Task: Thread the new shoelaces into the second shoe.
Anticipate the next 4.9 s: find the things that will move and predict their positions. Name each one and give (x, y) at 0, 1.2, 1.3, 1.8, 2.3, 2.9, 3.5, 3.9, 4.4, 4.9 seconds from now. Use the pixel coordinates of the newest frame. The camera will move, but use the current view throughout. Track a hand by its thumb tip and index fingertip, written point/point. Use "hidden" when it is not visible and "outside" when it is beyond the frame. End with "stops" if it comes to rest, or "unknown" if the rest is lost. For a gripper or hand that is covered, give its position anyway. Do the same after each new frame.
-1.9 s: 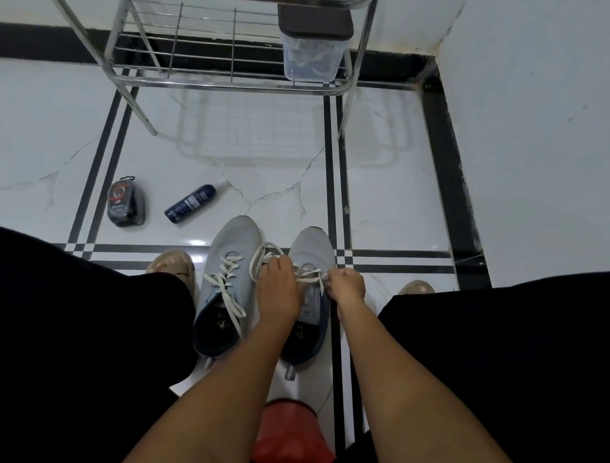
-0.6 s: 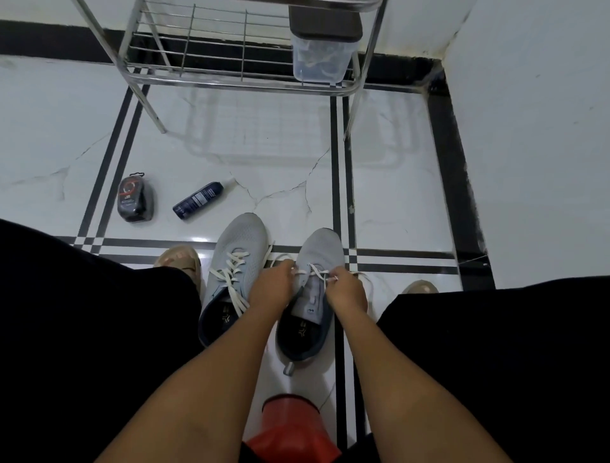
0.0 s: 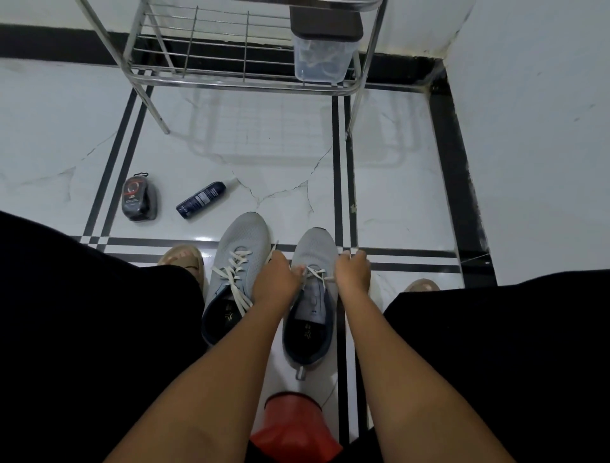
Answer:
white shoelace: (317, 274) (306, 276) (307, 276) (300, 274) (310, 278) (312, 278) (307, 277) (306, 278) (307, 285) (312, 286)
left hand: (302, 264)/(285, 266) (293, 283)/(300, 284) (294, 286)/(301, 289) (242, 237)/(241, 235) (289, 282)/(287, 288) (297, 274)/(295, 266) (291, 277)/(286, 271) (302, 254)/(309, 267) (301, 269)/(296, 281) (319, 292)/(300, 299)
right hand: (349, 255)/(353, 255) (307, 278)/(313, 274) (319, 274)/(320, 270) (329, 294)/(330, 295) (330, 291)/(329, 292) (336, 292)/(334, 291) (333, 288)/(329, 289) (323, 291)/(325, 289) (329, 290)/(329, 285) (341, 283)/(337, 286)

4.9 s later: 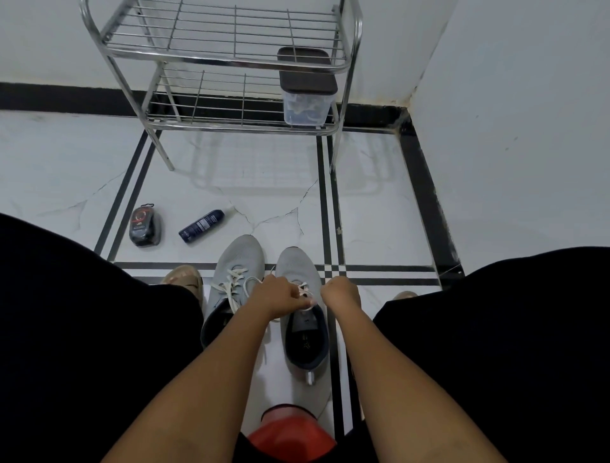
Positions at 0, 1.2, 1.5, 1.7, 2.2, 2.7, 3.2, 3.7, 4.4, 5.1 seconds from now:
white shoelace: (303, 295) (290, 284) (291, 283) (291, 284) (296, 285) (303, 290) (304, 291) (304, 289) (295, 286) (296, 290)
left hand: (309, 300)/(293, 308) (269, 230)/(273, 234) (237, 253)/(241, 252) (250, 257)/(242, 261) (305, 260)/(304, 266) (294, 293)/(296, 299) (297, 294)/(298, 301) (304, 294)/(297, 286) (291, 300)/(270, 287) (274, 293)/(269, 298)
right hand: (330, 292)/(326, 295) (306, 252)/(301, 257) (340, 269)/(340, 272) (360, 265)/(355, 263) (319, 258)/(314, 256) (319, 310)/(311, 303) (318, 309)/(312, 300) (308, 292)/(312, 297) (313, 298)/(313, 303) (326, 297)/(323, 300)

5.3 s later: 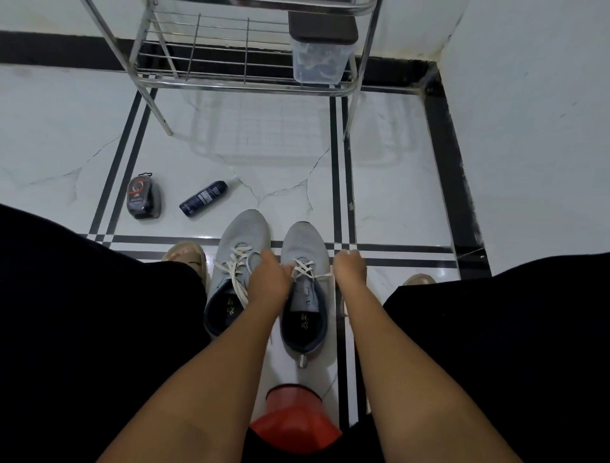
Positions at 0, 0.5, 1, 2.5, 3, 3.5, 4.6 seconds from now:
left hand: (290, 262)/(272, 261) (286, 290)/(287, 287) (292, 289)/(293, 288) (290, 281)/(291, 286) (273, 270)/(268, 258) (299, 255)/(296, 269) (296, 198)/(302, 194)
right hand: (343, 256)/(344, 256) (308, 281)/(307, 289) (301, 281)/(298, 289) (326, 283)/(330, 280) (329, 281)/(332, 281) (325, 282)/(328, 281) (297, 214)/(294, 219)

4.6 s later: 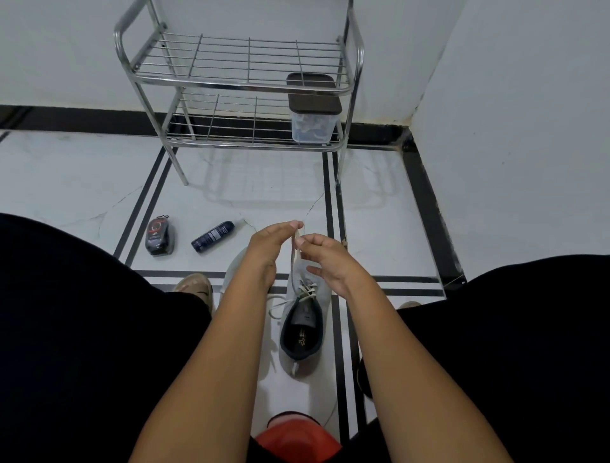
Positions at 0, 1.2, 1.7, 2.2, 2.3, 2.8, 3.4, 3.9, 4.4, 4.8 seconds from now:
left hand: (296, 226)/(300, 224) (307, 276)/(307, 281) (309, 299)/(306, 303) (307, 298)/(307, 301) (308, 295)/(306, 298) (278, 308)/(273, 301) (281, 310)/(278, 302) (276, 300)/(279, 305) (295, 307)/(287, 307) (279, 308)/(284, 314)
right hand: (297, 240)/(294, 244) (327, 285)/(327, 286) (325, 315)/(315, 305) (321, 314)/(313, 305) (319, 309)/(313, 305) (365, 289)/(367, 289) (352, 305)/(354, 305) (324, 301)/(322, 309) (336, 257)/(329, 252) (300, 308)/(301, 312)

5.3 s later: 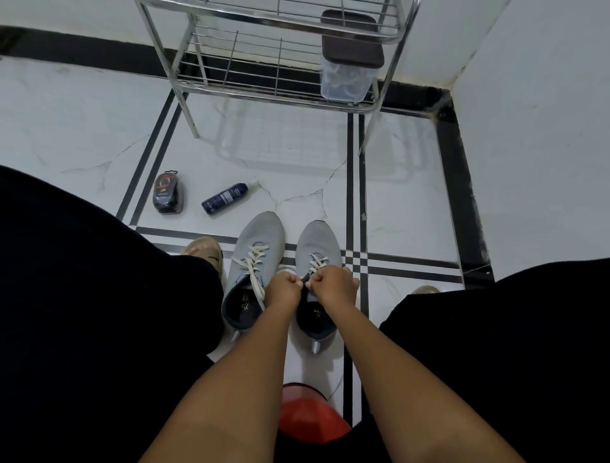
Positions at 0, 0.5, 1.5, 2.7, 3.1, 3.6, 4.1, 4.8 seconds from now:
left hand: (297, 281)/(302, 286) (303, 281)/(302, 287) (268, 260)/(272, 258) (299, 280)/(305, 263) (316, 258)/(320, 267) (334, 194)/(327, 230) (312, 223)/(320, 221) (301, 246)/(307, 253)
right hand: (312, 280)/(310, 286) (325, 283)/(319, 269) (337, 295)/(337, 293) (342, 293)/(340, 291) (340, 292)/(340, 290) (333, 254)/(323, 242) (345, 215)/(339, 216) (377, 223)/(378, 218)

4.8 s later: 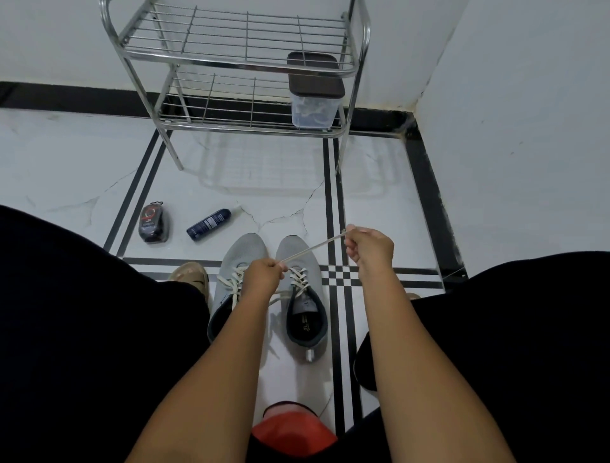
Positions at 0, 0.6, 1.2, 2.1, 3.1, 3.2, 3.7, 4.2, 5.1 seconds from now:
left hand: (281, 262)/(287, 269) (306, 259)/(311, 259) (303, 292)/(302, 300) (299, 296)/(283, 281) (286, 293)/(284, 293) (282, 291)/(283, 297) (278, 289)/(271, 298) (296, 217)/(291, 236) (311, 195)/(307, 197)
right hand: (349, 234)/(349, 230) (310, 252)/(314, 255) (320, 300)/(312, 299) (319, 295)/(315, 290) (318, 295)/(318, 291) (315, 290)/(313, 291) (320, 292)/(322, 297) (329, 205)/(319, 206) (315, 190)/(316, 187)

